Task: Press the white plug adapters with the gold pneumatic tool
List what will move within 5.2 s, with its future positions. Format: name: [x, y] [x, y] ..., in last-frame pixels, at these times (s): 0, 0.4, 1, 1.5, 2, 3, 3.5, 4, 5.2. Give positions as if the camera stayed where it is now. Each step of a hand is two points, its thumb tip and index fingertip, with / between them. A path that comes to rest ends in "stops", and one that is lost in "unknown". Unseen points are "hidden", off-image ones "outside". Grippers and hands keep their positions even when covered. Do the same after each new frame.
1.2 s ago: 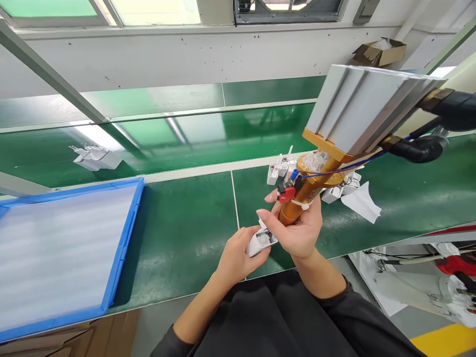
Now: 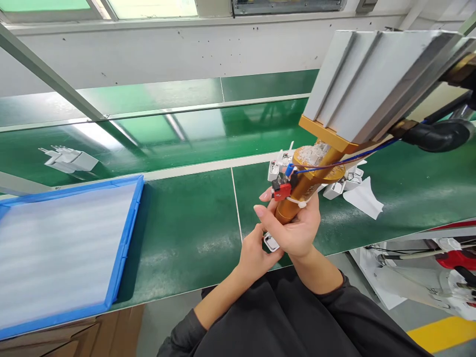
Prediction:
gold pneumatic tool: [324, 159] [331, 151] [339, 147] [334, 153] [337, 154] [346, 163] [356, 170] [346, 166] [318, 159]
white plug adapter: [271, 241] [264, 236] [254, 229] [257, 225] [260, 231] [207, 212] [177, 201] stops
white plug adapter: [274, 171] [274, 171] [274, 171] [274, 171] [274, 171] [274, 171] [269, 173] [246, 230] [260, 237]
right hand: [258, 208]/[279, 196] [265, 212]/[281, 193] [279, 194]/[296, 173] [282, 194]/[298, 185] [282, 194]/[298, 189] [312, 194]/[318, 187] [318, 200]/[323, 194] [308, 202]/[315, 192] [265, 204]/[283, 185]

